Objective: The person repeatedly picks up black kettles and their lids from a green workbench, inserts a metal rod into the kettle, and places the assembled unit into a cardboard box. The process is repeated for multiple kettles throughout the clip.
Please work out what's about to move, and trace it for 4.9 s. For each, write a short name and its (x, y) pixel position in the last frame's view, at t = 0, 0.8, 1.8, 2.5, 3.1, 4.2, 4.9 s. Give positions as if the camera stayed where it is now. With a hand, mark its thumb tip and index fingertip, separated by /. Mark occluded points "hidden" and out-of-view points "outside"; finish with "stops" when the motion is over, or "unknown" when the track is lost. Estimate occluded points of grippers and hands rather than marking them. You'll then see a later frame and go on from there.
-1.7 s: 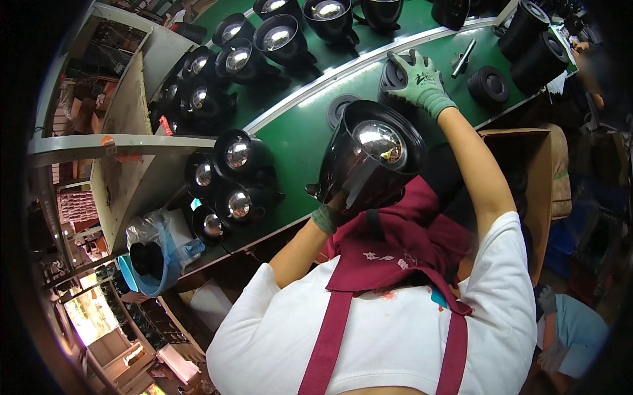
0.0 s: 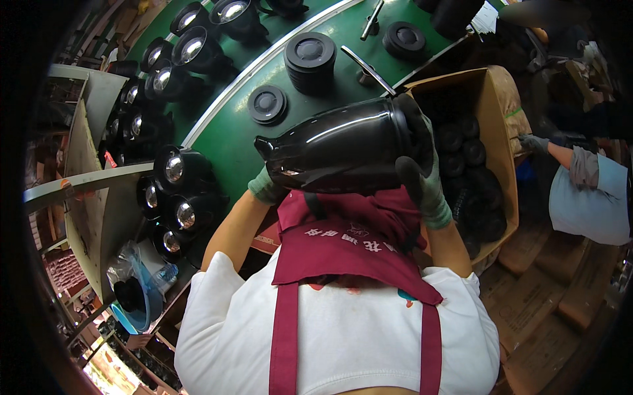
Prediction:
black kettle: (336, 148) (357, 153) (363, 167) (365, 155) (415, 173) (384, 179) (389, 177)
round black base cap: (410, 130) (434, 154) (441, 169) (441, 152) hidden (392, 160) (394, 161)
metal T-handle wrench: (367, 72) (367, 72) (367, 72) (367, 72) (367, 72) (367, 72) (409, 145)
left hand: (301, 164)/(308, 147) (306, 142)/(309, 122) (321, 153)/(328, 128) (318, 156)/(320, 127) (369, 169)/(366, 103) (382, 197)/(387, 150) (405, 140)/(403, 129)
right hand: (395, 164)/(410, 101) (424, 137)/(413, 114) (434, 152)/(415, 126) (441, 169)/(440, 130) (408, 179)/(427, 155) (396, 97)/(402, 82) (421, 160)/(419, 136)

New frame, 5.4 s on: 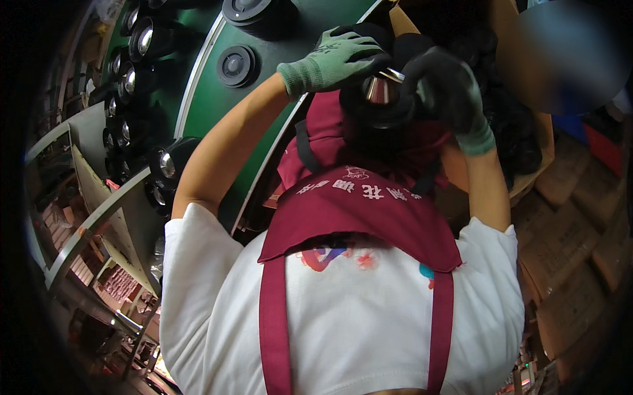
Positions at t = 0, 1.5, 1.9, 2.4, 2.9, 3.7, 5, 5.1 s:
black kettle: (379, 120) (379, 120) (379, 120) (379, 120) (386, 119) outside outside outside
round black base cap: (378, 105) (378, 105) (378, 105) (378, 105) (395, 103) hidden hidden hidden
metal T-handle wrench: (383, 78) (387, 75) (384, 78) (428, 19) outside stops
left hand: (377, 66)/(386, 50) (380, 106)/(385, 67) (399, 73)/(417, 54) (383, 48)/(380, 8) (366, 151)/(378, 98) unknown
right hand: (420, 95)/(403, 70) (410, 97)/(423, 99) (375, 106)/(400, 122) (429, 56)/(426, 55) (365, 19)/(359, 4) outside outside (323, 4)/outside

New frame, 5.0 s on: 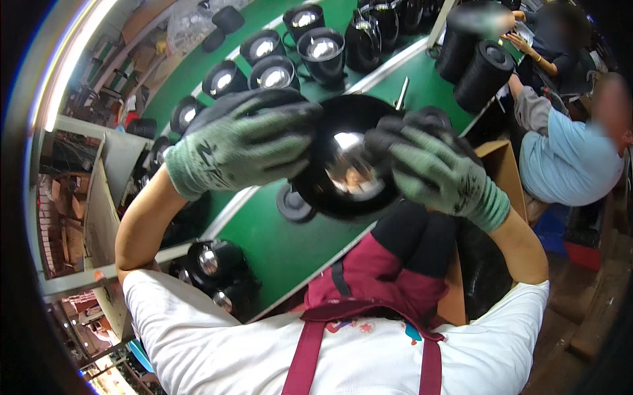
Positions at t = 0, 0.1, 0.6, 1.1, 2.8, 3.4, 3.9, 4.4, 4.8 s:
black kettle: (348, 156) (375, 200) (385, 285) (300, 263) (371, 296) (383, 295) (379, 293) (412, 297) (412, 295)
round black base cap: (341, 162) (341, 162) (341, 162) (340, 155) (437, 277) (449, 296) (444, 301) (470, 286) (425, 275)
left hand: (278, 160)/(301, 148) (305, 191)/(329, 170) (345, 290)/(351, 257) (299, 277)/(303, 260) (336, 276)/(341, 255) (328, 265)/(334, 252) (327, 263)/(335, 249) (363, 291)/(379, 256) (405, 290)/(416, 252)
right hand: (402, 186)/(390, 168) (420, 233)/(417, 219) (441, 269)/(432, 250) (326, 166)/(329, 117) (437, 269)/(426, 245) (456, 287)/(452, 242) (450, 312)/(446, 254) (473, 282)/(465, 247) (444, 266)/(436, 254)

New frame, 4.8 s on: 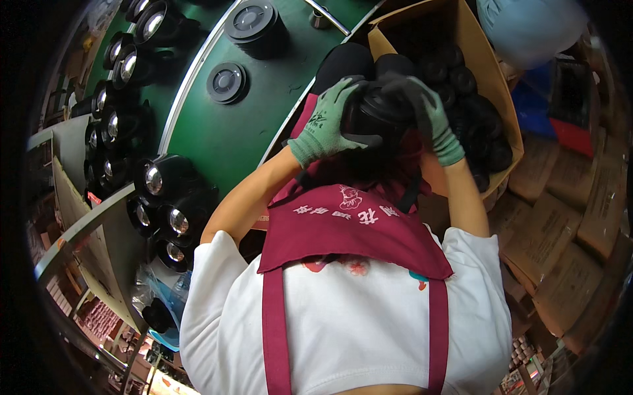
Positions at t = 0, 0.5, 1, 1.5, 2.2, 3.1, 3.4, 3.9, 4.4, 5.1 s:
black kettle: (376, 133) (361, 130) (374, 124) (374, 124) (374, 124) (374, 124) (374, 124) (374, 124) (374, 124) (380, 123)
round black base cap: (384, 105) (368, 104) (378, 98) (378, 98) (378, 98) (378, 98) (378, 98) (378, 98) (378, 98) (384, 107)
metal T-handle wrench: (323, 14) (323, 14) (385, 73) (379, 79) (369, 93) (386, 84) (370, 86) (371, 92) (376, 17) (317, 13)
left hand: (369, 137)/(365, 82) (360, 147)/(354, 100) (378, 59)/(379, 33) (370, 82)/(361, 73) (369, 44)/(352, 15) (375, 106)/(373, 81) (368, 107)/(366, 80) (345, 118)/(374, 93) (354, 108)/(350, 53) (386, 137)/(378, 109)
right hand: (406, 94)/(392, 83) (354, 31)/(360, 33) (403, 78)/(394, 62) (415, 46)/(391, 45) (372, 52)/(369, 41) (397, 89)/(391, 90) (395, 110)/(380, 117) (370, 117)/(382, 118) (379, 36)/(389, 42) (392, 123)/(397, 111)

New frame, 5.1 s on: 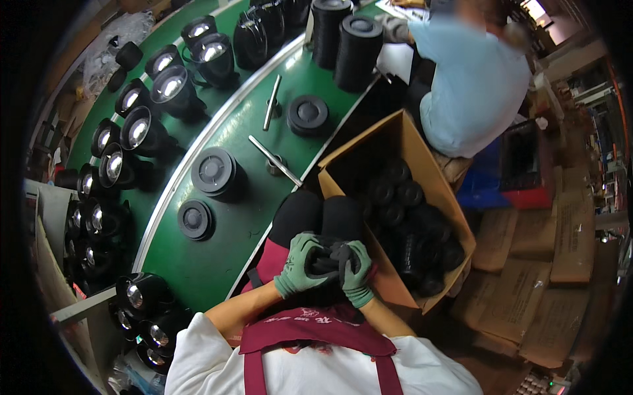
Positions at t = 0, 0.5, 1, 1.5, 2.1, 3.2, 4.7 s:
black kettle: (326, 267) (292, 240) (251, 80) (251, 50) (241, 42) (231, 34) (231, 34)
black kettle: (214, 59) (214, 59) (214, 59) (210, 49) (191, 39) (211, 117) (241, 234)
round black base cap: (328, 255) (251, 198) hidden hidden hidden hidden hidden
left hand: (334, 274)/(325, 252) (231, 213)/(241, 195) (202, 121)/(177, 105) (216, 67)/(215, 45) (194, 66)/(192, 48) (190, 167)/(191, 139) (249, 273)/(247, 254)
right hand: (339, 258)/(343, 246) (356, 257)/(356, 202) (279, 94)/(279, 92) (245, 53)/(260, 55) (238, 44)/(242, 47) (262, 143)/(240, 134) (300, 108)/(311, 78)

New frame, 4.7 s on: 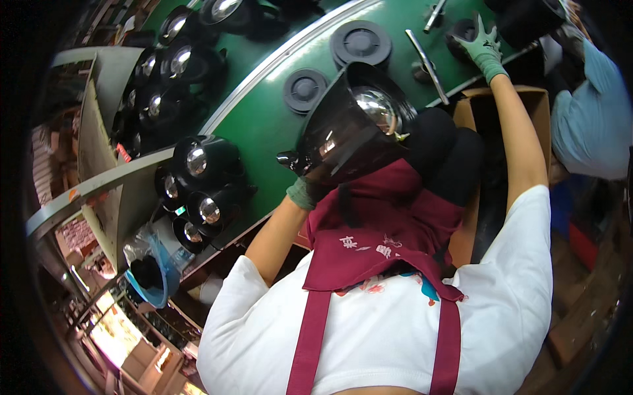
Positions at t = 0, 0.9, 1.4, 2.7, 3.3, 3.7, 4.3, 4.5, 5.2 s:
black kettle: (351, 128) (311, 155) (351, 186) (402, 204) (417, 215) (413, 193) (404, 191) (409, 196) (420, 218)
round black base cap: (360, 44) (360, 33) (429, 169) (470, 194) (479, 200) (486, 204) (478, 184) (476, 186) (483, 211)
left hand: (342, 172)/(347, 152) (313, 184)/(308, 157) (318, 182)/(320, 159) (342, 164)/(345, 138) (361, 184)/(365, 155) (347, 166)/(351, 144) (344, 169)/(349, 139) (355, 168)/(357, 141) (347, 175)/(356, 154)
right hand: (454, 34)/(475, 13) (349, 50)/(352, 5) (414, 216)/(431, 132) (464, 191)/(459, 156) (495, 211)/(486, 155) (460, 224)/(489, 157) (483, 192)/(478, 155) (466, 185)/(464, 153) (484, 207)/(493, 165)

